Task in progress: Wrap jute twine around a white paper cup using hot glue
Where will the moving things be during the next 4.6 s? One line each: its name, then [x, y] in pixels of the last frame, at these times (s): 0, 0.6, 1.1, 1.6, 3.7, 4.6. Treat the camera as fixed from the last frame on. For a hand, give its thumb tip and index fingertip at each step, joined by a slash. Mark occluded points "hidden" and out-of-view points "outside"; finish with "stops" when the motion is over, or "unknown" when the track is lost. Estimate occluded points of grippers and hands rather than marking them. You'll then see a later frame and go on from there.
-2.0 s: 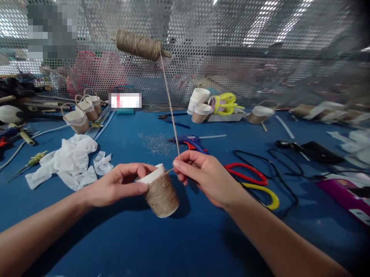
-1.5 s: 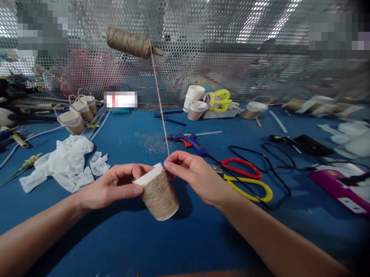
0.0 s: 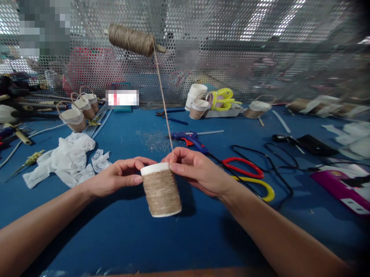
twine-wrapped white paper cup: [161, 190] [163, 188] [163, 188] [164, 188] hidden [141, 172]
spool of jute twine: [132, 41] [132, 41] [132, 41] [132, 41] [132, 41] [145, 44]
left hand: [145, 178]/[148, 180] [164, 182]/[160, 180] [161, 179]/[157, 178] [163, 175]/[157, 178] unknown
right hand: [168, 166]/[174, 166] [164, 172]/[167, 173] [166, 168]/[169, 172] [166, 171]/[171, 173] [165, 133]/[158, 136] [190, 125]/[182, 131]

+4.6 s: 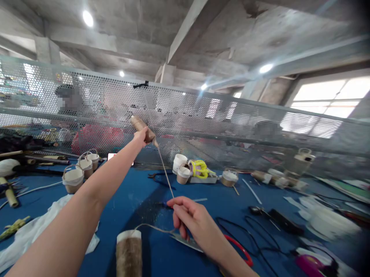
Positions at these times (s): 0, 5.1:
left hand: [147, 125]/[148, 126] [125, 120]/[127, 121]

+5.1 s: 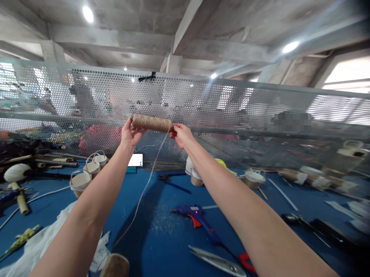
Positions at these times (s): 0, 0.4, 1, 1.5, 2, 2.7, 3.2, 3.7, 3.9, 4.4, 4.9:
twine-wrapped white paper cup: [115, 266] [115, 266] [115, 266] [115, 266] [115, 266] [160, 254] outside outside outside outside outside
spool of jute twine: [152, 123] [152, 124] [152, 124] [144, 128] stops
left hand: [130, 119]/[133, 120] [132, 120]/[135, 119] [131, 119]/[135, 118] [142, 129]/[142, 128] [110, 238]/[111, 220] [151, 256]/[158, 239] outside outside outside outside outside

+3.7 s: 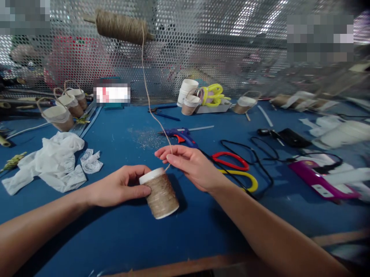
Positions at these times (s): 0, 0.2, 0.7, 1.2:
twine-wrapped white paper cup: [160, 193] [162, 204] [164, 212] [160, 189]
left hand: [156, 191]/[154, 188] [160, 201]/[160, 195] [157, 212]/[162, 205] [153, 195]/[151, 191]
right hand: [165, 155]/[161, 158] [158, 161]/[155, 165] [152, 159]/[150, 167] [183, 140]/[184, 140]

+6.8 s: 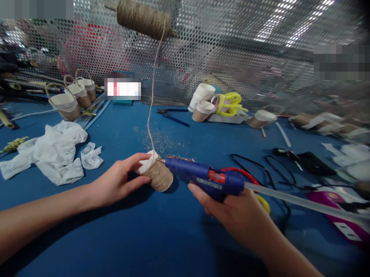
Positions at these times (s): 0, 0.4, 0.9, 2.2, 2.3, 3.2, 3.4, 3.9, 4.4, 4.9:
twine-wrapped white paper cup: [156, 172] [156, 173] [156, 172] [157, 173] [157, 173] [157, 171] [154, 168] [155, 169] [158, 177] [166, 189]
blue hot glue gun: [207, 177] [206, 175] [206, 182] [205, 174] [205, 175] [213, 164] [212, 143] [182, 137] [183, 139] [184, 142]
left hand: [149, 177]/[153, 158] [149, 178]/[153, 159] [148, 178]/[153, 159] [149, 178]/[154, 160] [149, 178]/[154, 159] [151, 176]/[155, 159] [152, 172]/[156, 160] [151, 173]/[154, 164] [152, 180]/[149, 180] [156, 196]/[153, 198]
right hand: [192, 185]/[196, 199] [192, 182]/[205, 206] [192, 189]/[194, 200] [193, 182]/[197, 198] [192, 185]/[203, 205] [202, 172]/[196, 177] [204, 150]/[206, 158] [181, 137]/[184, 143] [152, 146]/[153, 148] [167, 159]/[170, 163]

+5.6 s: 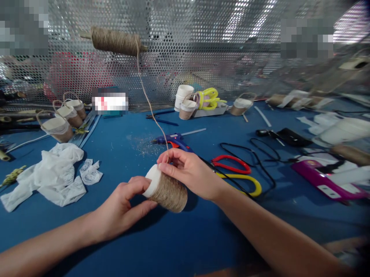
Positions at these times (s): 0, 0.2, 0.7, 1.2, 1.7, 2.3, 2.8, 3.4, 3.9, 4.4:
twine-wrapped white paper cup: [166, 189] [164, 187] [164, 185] [157, 188] [155, 189] [157, 190] [157, 191] [158, 193] [156, 192] [159, 188]
left hand: [154, 201]/[156, 201] [154, 198]/[154, 198] [153, 195]/[151, 193] [159, 203]/[154, 195] [155, 194]/[152, 193] [153, 195]/[149, 196] [151, 190]/[149, 194] [147, 192]/[149, 193] [149, 193]/[144, 197] [150, 190]/[145, 197]
right hand: [158, 165]/[161, 165] [160, 160]/[161, 167] [159, 154]/[164, 164] [157, 167]/[161, 172] [152, 174]/[158, 179] [154, 171]/[159, 177] [152, 174]/[158, 180] [152, 172]/[159, 178] [150, 178]/[157, 183] [176, 144]/[178, 143]

